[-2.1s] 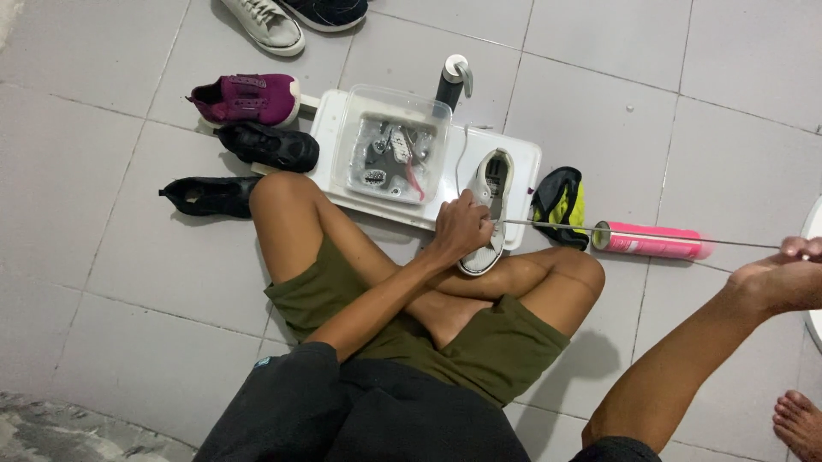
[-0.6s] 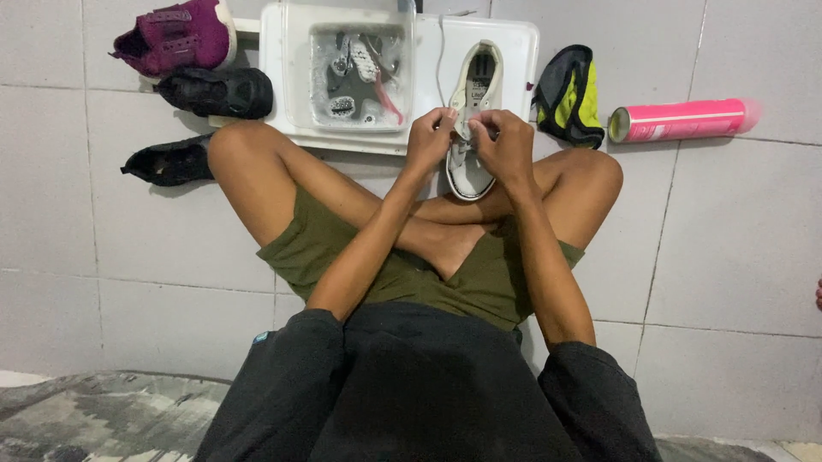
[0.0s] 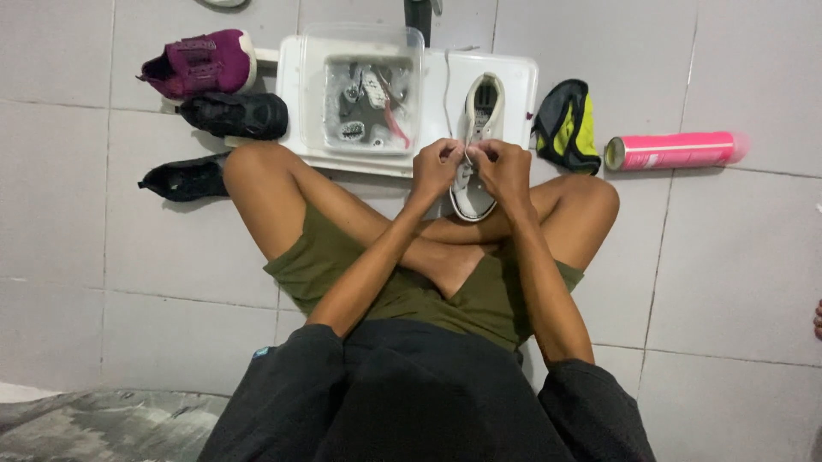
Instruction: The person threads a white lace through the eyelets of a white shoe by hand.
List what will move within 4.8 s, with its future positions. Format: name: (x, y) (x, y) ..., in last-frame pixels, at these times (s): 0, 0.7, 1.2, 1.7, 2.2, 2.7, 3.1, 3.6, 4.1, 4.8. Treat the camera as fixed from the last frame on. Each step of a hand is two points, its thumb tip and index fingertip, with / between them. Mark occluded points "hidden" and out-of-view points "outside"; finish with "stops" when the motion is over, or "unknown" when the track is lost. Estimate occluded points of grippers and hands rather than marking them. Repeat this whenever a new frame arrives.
white shoelace: (465, 151) (462, 149) (440, 126) (366, 82) (426, 114) (438, 145) (435, 133) (420, 134) (486, 116) (479, 137)
white sneaker being laced: (478, 146) (458, 136) (468, 138) (463, 140) (464, 140) (466, 142) (466, 142) (466, 142) (466, 142) (475, 134)
left hand: (462, 147)/(462, 143) (439, 141)/(438, 134) (414, 109)/(416, 110) outside (438, 29)/(431, 17) (443, 144)/(447, 151) (402, 131)/(418, 135) (265, 80)/(287, 90) unknown
right hand: (472, 147)/(474, 147) (482, 154)/(489, 157) (472, 146)/(475, 146) (471, 143)/(479, 149) (442, 175)/(442, 159) (444, 157)/(451, 166) (458, 102)/(456, 121) (425, 59)/(424, 75) (518, 50)/(503, 71) (486, 129)/(499, 155)

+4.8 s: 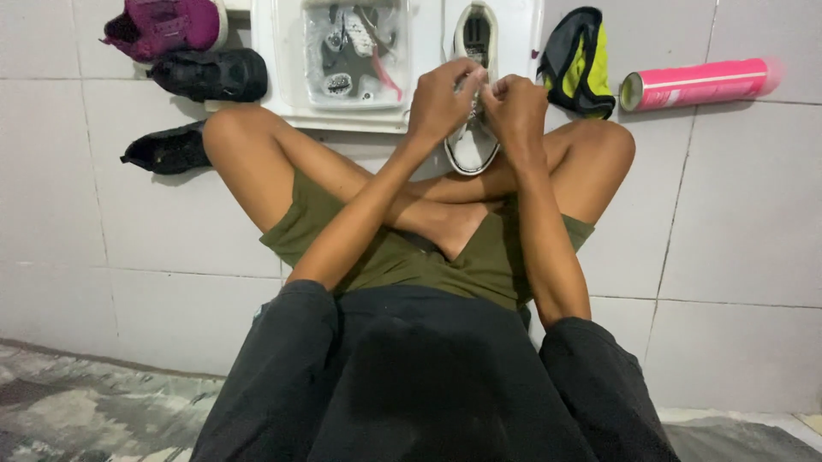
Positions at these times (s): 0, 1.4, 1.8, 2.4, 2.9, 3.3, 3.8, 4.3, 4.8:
white shoelace: (478, 92) (484, 114) (499, 97) (599, 69) (482, 104) (464, 105) (466, 105) (458, 95) (426, 71)
left hand: (478, 76)/(482, 80) (480, 101)/(475, 110) (479, 101)/(467, 105) (448, 110)/(469, 102) (471, 94)/(454, 90) (449, 92)/(455, 91) (458, 98)/(462, 90) (423, 44)/(421, 51) (399, 14)/(394, 19)
right hand: (486, 82)/(501, 112) (490, 94)/(485, 106) (527, 83)/(520, 90) outside (499, 71)/(494, 64) (472, 94)/(473, 93) (471, 102)/(469, 101) (485, 112)/(493, 111) (471, 108)/(471, 94)

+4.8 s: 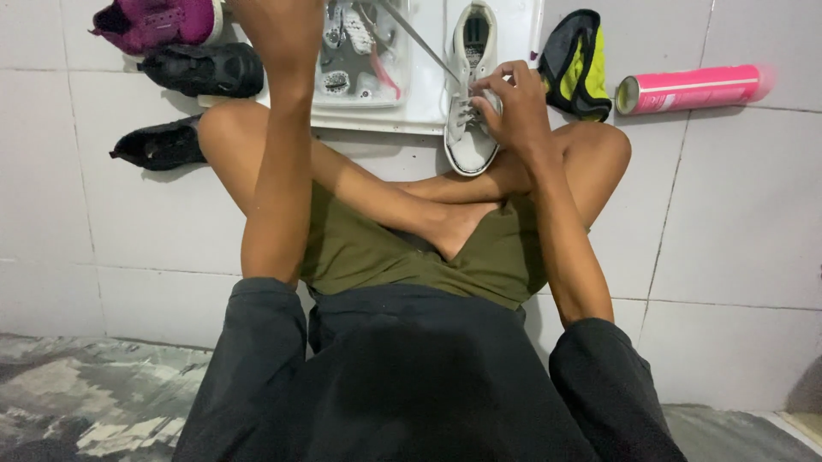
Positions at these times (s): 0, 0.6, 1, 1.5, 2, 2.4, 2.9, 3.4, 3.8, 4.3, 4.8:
white shoelace: (434, 56) (454, 77) (465, 99) (421, 42) (443, 61) (438, 105) (426, 104) (482, 68) (483, 83) (485, 85) (485, 96)
white sneaker being laced: (473, 90) (477, 86) (474, 91) (471, 84) (467, 69) (467, 69) (467, 69) (468, 71) (467, 76) (464, 82) (465, 90)
left hand: outside/(404, 1) (440, 16)/(448, 8) (456, 80)/(444, 79) unknown
right hand: (476, 98)/(477, 84) (481, 90)/(483, 86) (481, 93)/(483, 89) (446, 103)/(449, 84) (430, 122)/(430, 118) (407, 167)/(397, 158) (433, 125)/(425, 112) (488, 61)/(486, 72) (490, 68)/(486, 81) (492, 71)/(487, 75) (490, 82)/(490, 79)

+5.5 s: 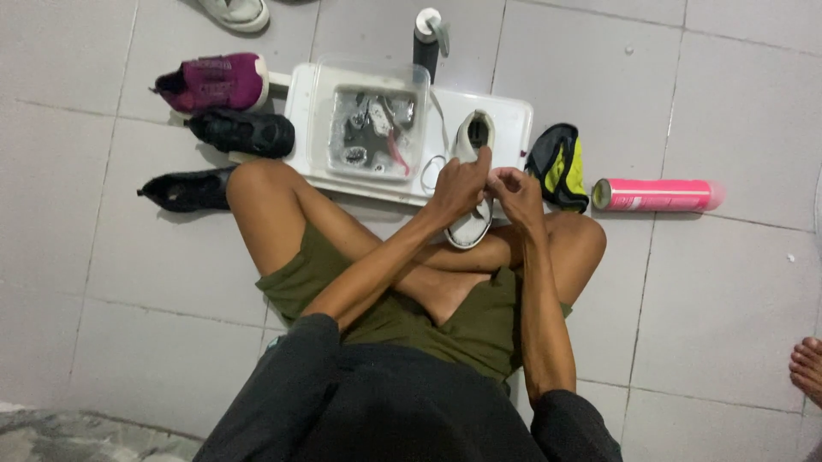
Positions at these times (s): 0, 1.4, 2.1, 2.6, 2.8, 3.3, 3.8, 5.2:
white shoelace: (488, 187) (490, 187) (488, 180) (521, 173) (562, 172) (534, 173) (541, 175) (468, 163)
left hand: (480, 185)/(485, 152) (487, 181)/(486, 174) (484, 187)/(488, 179) (473, 176)/(476, 173) (478, 174)/(481, 173) (471, 177)/(481, 164) (451, 160)/(469, 162) (461, 162)/(463, 153)
right hand: (485, 175)/(488, 171) (496, 174)/(492, 170) (485, 177)/(485, 171) (609, 163)/(588, 170) (756, 167)/(729, 163) (622, 155)/(632, 145) (641, 175)/(647, 184) (476, 155)/(476, 153)

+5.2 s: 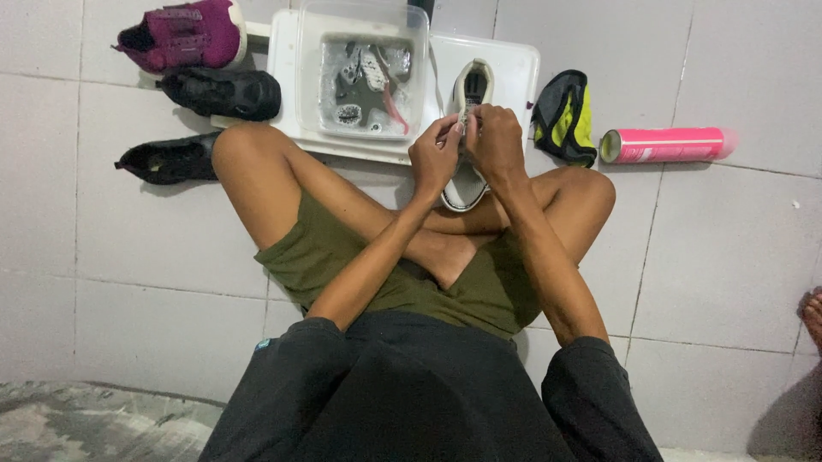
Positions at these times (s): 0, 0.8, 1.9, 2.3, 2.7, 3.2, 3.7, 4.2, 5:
white shoelace: (462, 126) (453, 117) (456, 133) (429, 135) (453, 141) (481, 126) (478, 140) (477, 139) (526, 124)
left hand: (456, 125)/(457, 114) (386, 72)/(397, 79) (449, 141)/(439, 155) (307, 125)/(302, 156) (373, 117)/(403, 133) (476, 115)/(480, 109) (473, 122)/(469, 123) (475, 123)/(471, 123) (449, 125)/(452, 126)
right hand: (471, 116)/(472, 114) (475, 136)/(480, 126) (479, 138)/(479, 128) (476, 140)/(477, 128) (492, 136)/(477, 132) (484, 122)/(485, 114) (490, 127)/(499, 120) (490, 129)/(497, 120) (666, 96)/(671, 104)

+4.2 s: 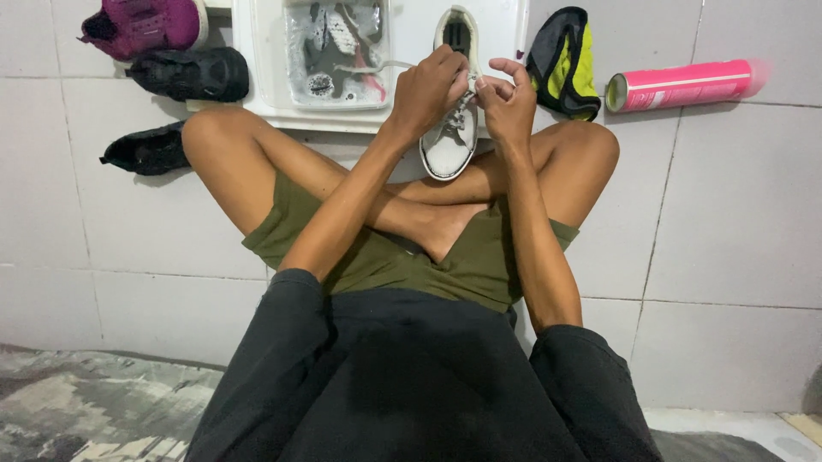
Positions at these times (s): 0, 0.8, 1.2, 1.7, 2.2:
white shoelace: (469, 90) (519, 66) (493, 85) (463, 91) (457, 101)
left hand: (465, 71)/(461, 71) (437, 76)/(441, 77) (442, 73)/(460, 58) (431, 80)/(430, 80) (435, 118)/(437, 124)
right hand: (481, 76)/(490, 65) (685, 12)/(691, 21) (562, 65)/(555, 36) (480, 95)/(477, 79) (498, 85)/(498, 57)

